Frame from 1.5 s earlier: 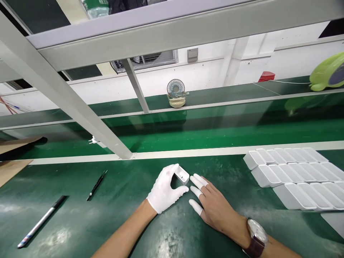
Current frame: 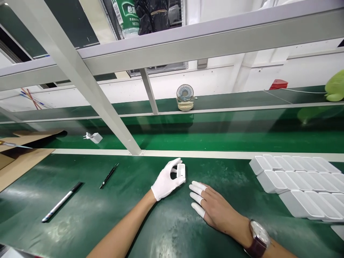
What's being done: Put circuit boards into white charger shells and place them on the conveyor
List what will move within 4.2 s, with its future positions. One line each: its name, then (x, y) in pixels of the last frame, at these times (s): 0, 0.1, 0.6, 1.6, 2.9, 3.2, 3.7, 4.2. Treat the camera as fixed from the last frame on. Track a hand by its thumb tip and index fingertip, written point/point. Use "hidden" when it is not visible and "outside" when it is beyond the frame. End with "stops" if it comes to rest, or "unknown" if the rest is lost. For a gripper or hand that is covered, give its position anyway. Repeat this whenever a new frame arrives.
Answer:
left hand: (184, 178)/(181, 160) (184, 178)/(181, 160) (187, 183)/(187, 166) (194, 194)/(195, 193) (193, 193)/(190, 200) (196, 200)/(184, 207) (182, 180)/(178, 185) (175, 168)/(173, 159)
right hand: (195, 204)/(190, 195) (196, 204)/(191, 196) (196, 204)/(191, 195) (197, 205)/(196, 205) (197, 205)/(196, 204) (200, 206)/(197, 204) (196, 207)/(188, 200) (183, 229)/(174, 213)

